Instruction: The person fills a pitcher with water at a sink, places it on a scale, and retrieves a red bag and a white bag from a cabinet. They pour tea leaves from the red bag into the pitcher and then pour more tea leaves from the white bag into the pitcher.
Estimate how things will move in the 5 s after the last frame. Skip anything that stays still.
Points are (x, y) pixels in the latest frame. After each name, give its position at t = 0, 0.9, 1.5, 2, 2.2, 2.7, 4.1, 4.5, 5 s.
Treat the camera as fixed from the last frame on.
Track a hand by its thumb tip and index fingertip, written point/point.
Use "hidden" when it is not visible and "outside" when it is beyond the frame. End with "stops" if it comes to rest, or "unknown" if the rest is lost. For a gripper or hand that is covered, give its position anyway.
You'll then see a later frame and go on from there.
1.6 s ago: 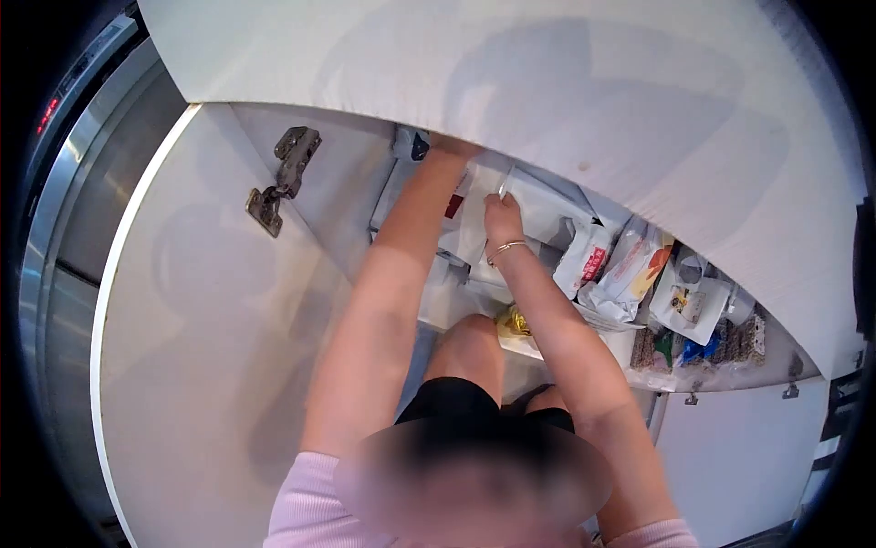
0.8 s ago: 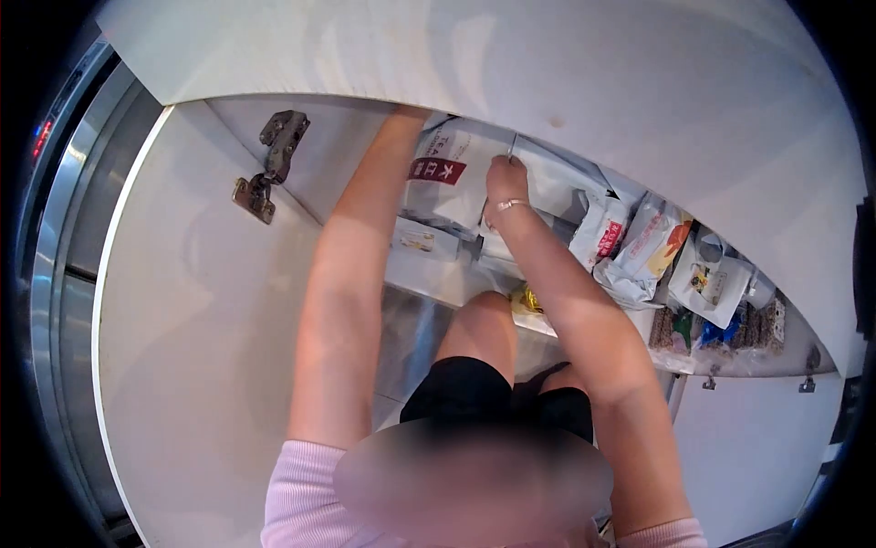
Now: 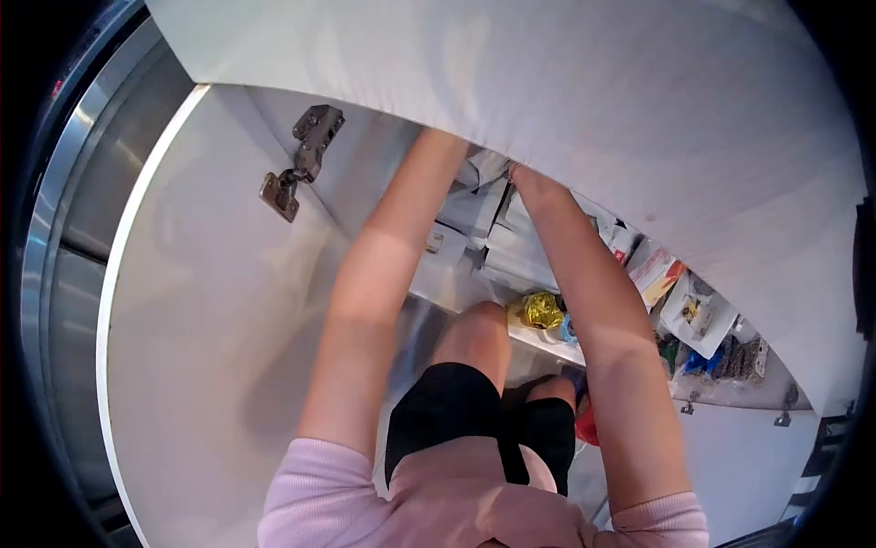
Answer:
red tea bag: (587, 425) (587, 425) (616, 417) (622, 409) (631, 414) (648, 501) hidden hidden hidden
white tea bag with dark square label: hidden (394, 325) (537, 410) (665, 453) (674, 453) outside hidden hidden hidden
left hand: (457, 54)/(455, 44) (288, 330)/(292, 298) (474, 364)/(482, 347) (670, 399)/(644, 416) (666, 425)/(653, 434) outside/(671, 533) unknown
right hand: (504, 122)/(519, 107) (537, 120)/(552, 100) (599, 439)/(634, 433) (618, 424)/(614, 424) (638, 432)/(635, 432) outside unknown

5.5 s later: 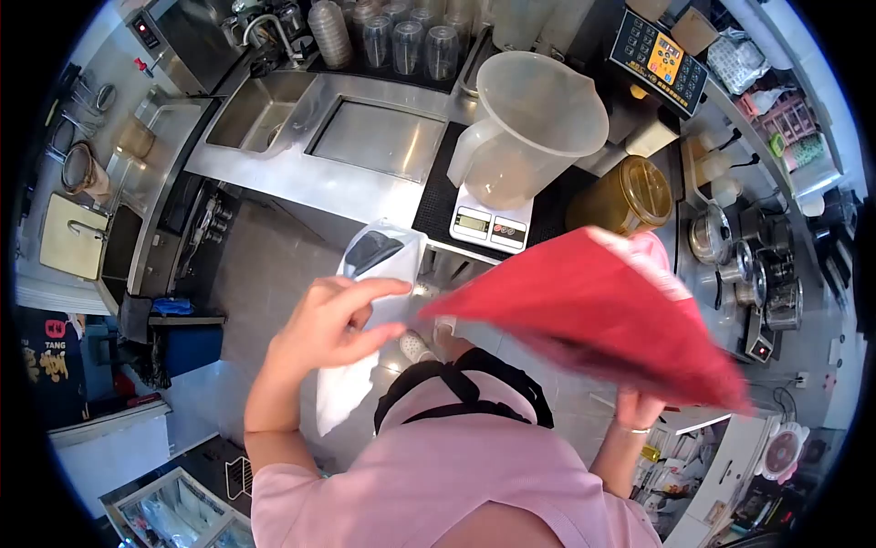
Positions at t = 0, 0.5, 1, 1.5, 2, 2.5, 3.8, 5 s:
red tea bag: (602, 315) (759, 220) (744, 196) (754, 213) (755, 254) (754, 269) (748, 259) (701, 188)
white tea bag with dark square label: (363, 322) (324, 176) (289, 143) stops
translucent plastic pitcher: (531, 130) (531, 130) (531, 130) (531, 130) (534, 119) (516, 103) stops
left hand: (392, 319)/(399, 291) (257, 103)/(270, 111) (222, 130)/(231, 125) (413, 145)/(393, 103) (468, 147)/(451, 98) (507, 266)/(509, 232) (495, 265)/(508, 230) (638, 137)/(642, 119)
right hand: (676, 370)/(665, 335) (744, 310)/(743, 283) (747, 282)/(743, 257) (750, 313)/(750, 290) (734, 348)/(738, 328) (729, 359)/(733, 338) (727, 352)/(729, 329) (715, 351)/(724, 324)

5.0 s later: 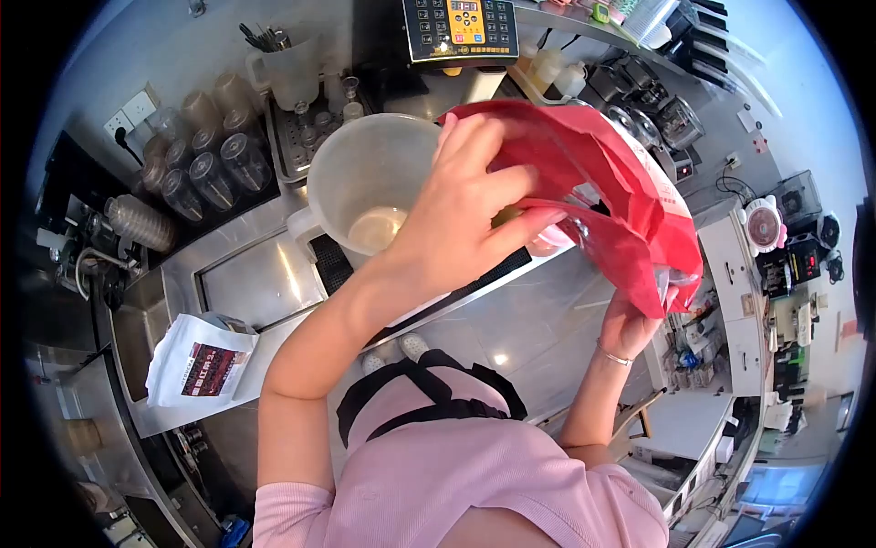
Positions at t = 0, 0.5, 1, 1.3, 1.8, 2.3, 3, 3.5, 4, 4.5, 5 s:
red tea bag: (602, 192) (565, 149) (474, 150) (457, 144) (474, 145) (470, 146) (440, 144) (461, 117) (491, 126) (480, 121) (570, 171)
left hand: (538, 223)/(533, 198) (468, 249)/(474, 173) (280, 198)/(277, 172) (279, 213)/(278, 191) (273, 215)/(280, 196) (306, 233)/(292, 181) (407, 204)/(397, 128) (407, 200)/(397, 137) (423, 191)/(403, 126) (426, 181)/(407, 138) (495, 185)/(530, 161)
right hand: (676, 295)/(669, 263) (679, 207)/(674, 184) (567, 139)/(610, 147) (550, 120)/(594, 119) (581, 106)/(597, 56) (578, 97)/(591, 52) (451, 90)/(486, 8) (570, 64)/(528, 51) (529, 94)/(500, 72) (542, 78)/(511, 59) (625, 151)/(597, 109)

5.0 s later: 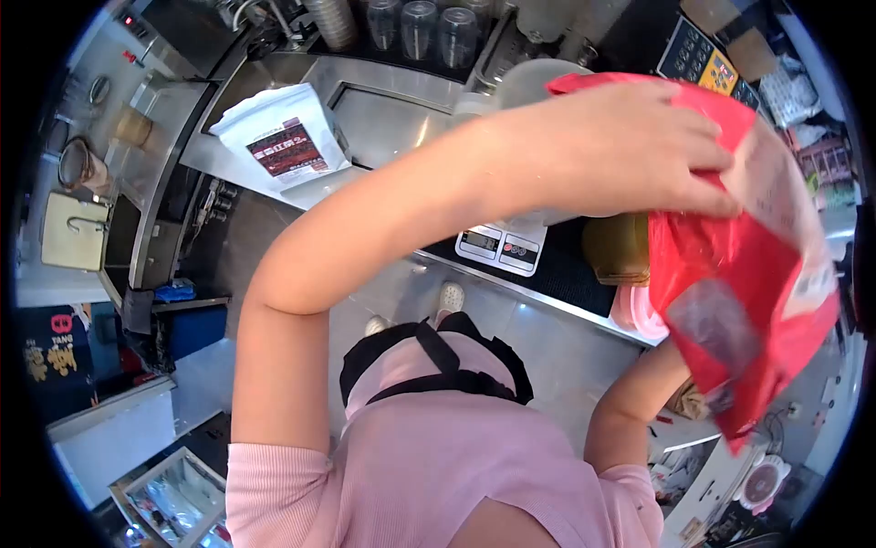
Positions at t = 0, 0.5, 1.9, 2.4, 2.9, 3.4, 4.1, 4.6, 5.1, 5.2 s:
red tea bag: (732, 247) (185, 359) (92, 392) outside (706, 238) (704, 192) (698, 202) (669, 293) (135, 344) (128, 362)
left hand: (680, 188)/(721, 195) (167, 358)/(160, 378) (137, 436)/(112, 417) (203, 425)/(180, 396) (376, 364)/(367, 320) (421, 307)/(410, 245) (386, 324)/(370, 274) (341, 339)/(325, 297) (236, 419)/(227, 400) (226, 431)/(220, 416)
right hand: (775, 279)/(776, 228) (381, 439)/(367, 309) (110, 416)/(95, 366) outside (807, 275)/(759, 244) (815, 201)/(765, 184) (820, 213)/(769, 195) (821, 299)/(786, 259) (203, 393)/(190, 359) (171, 387)/(160, 366)

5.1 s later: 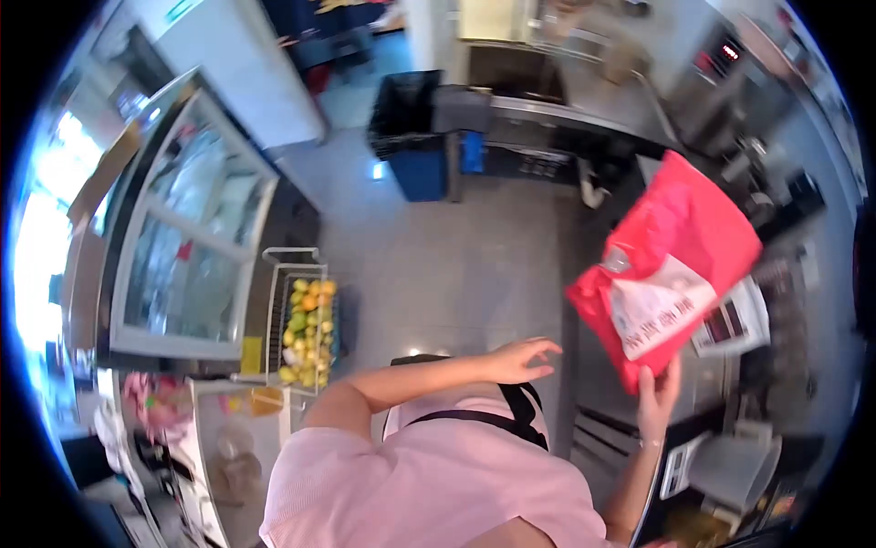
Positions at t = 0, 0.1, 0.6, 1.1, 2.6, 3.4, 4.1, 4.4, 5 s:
red tea bag: (668, 267) (568, 193) (392, 60) (373, 91) hidden hidden hidden hidden hidden
white tea bag with dark square label: (732, 319) (732, 319) hidden hidden (721, 367) (718, 395) (726, 417) (742, 437) (762, 491)
left hand: (548, 370)/(558, 349) (488, 339)/(494, 321) (341, 289)/(336, 287) (377, 232)/(377, 229) (750, 364)/(741, 370) (741, 402)/(740, 399) (761, 408)/(762, 400) (782, 423)/(782, 414) (753, 474)/(719, 506)
right hand: (646, 372)/(666, 347) (581, 287)/(595, 264) (386, 97)/(400, 83) (481, 219)/(486, 215) (750, 371)/(743, 378) (744, 407)/(735, 413) (736, 430)/(735, 441) (750, 444)/(751, 459) (779, 497)/(782, 506)

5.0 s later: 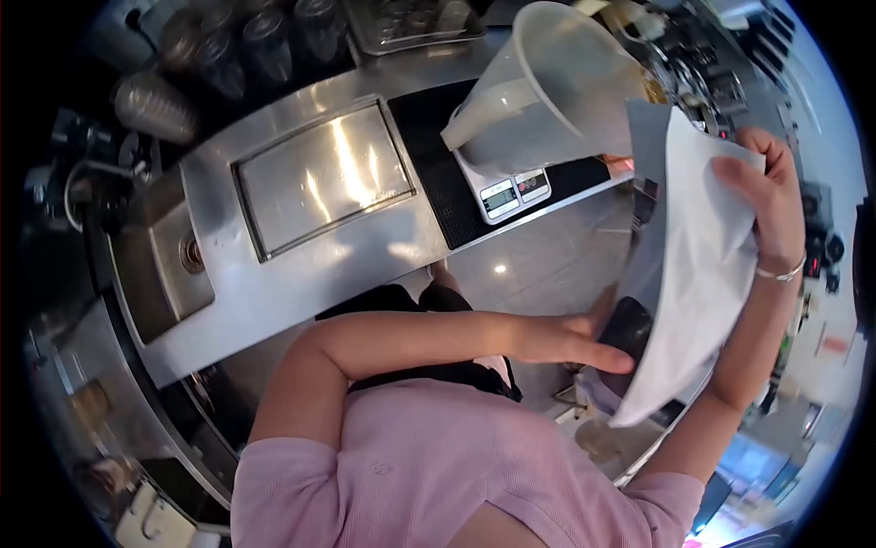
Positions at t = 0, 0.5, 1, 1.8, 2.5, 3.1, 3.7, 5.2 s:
white tea bag with dark square label: (677, 260) (717, 179) (716, 172) (716, 174) (721, 171) (726, 154) (721, 156) (720, 166)
left hand: (624, 364)/(633, 311) (722, 290)/(728, 305) (741, 270)/(748, 284) (748, 275)/(742, 288) (748, 280)/(744, 288) (750, 279)/(745, 287) (745, 283)/(725, 290) (737, 297)/(732, 291)
right hand: (722, 161)/(758, 176) (690, 78)/(684, 60) (680, 76)/(687, 74) (692, 71)/(680, 55) (698, 82)/(686, 63) (708, 89)/(696, 60) (702, 90)/(688, 64) (706, 89)/(689, 67)

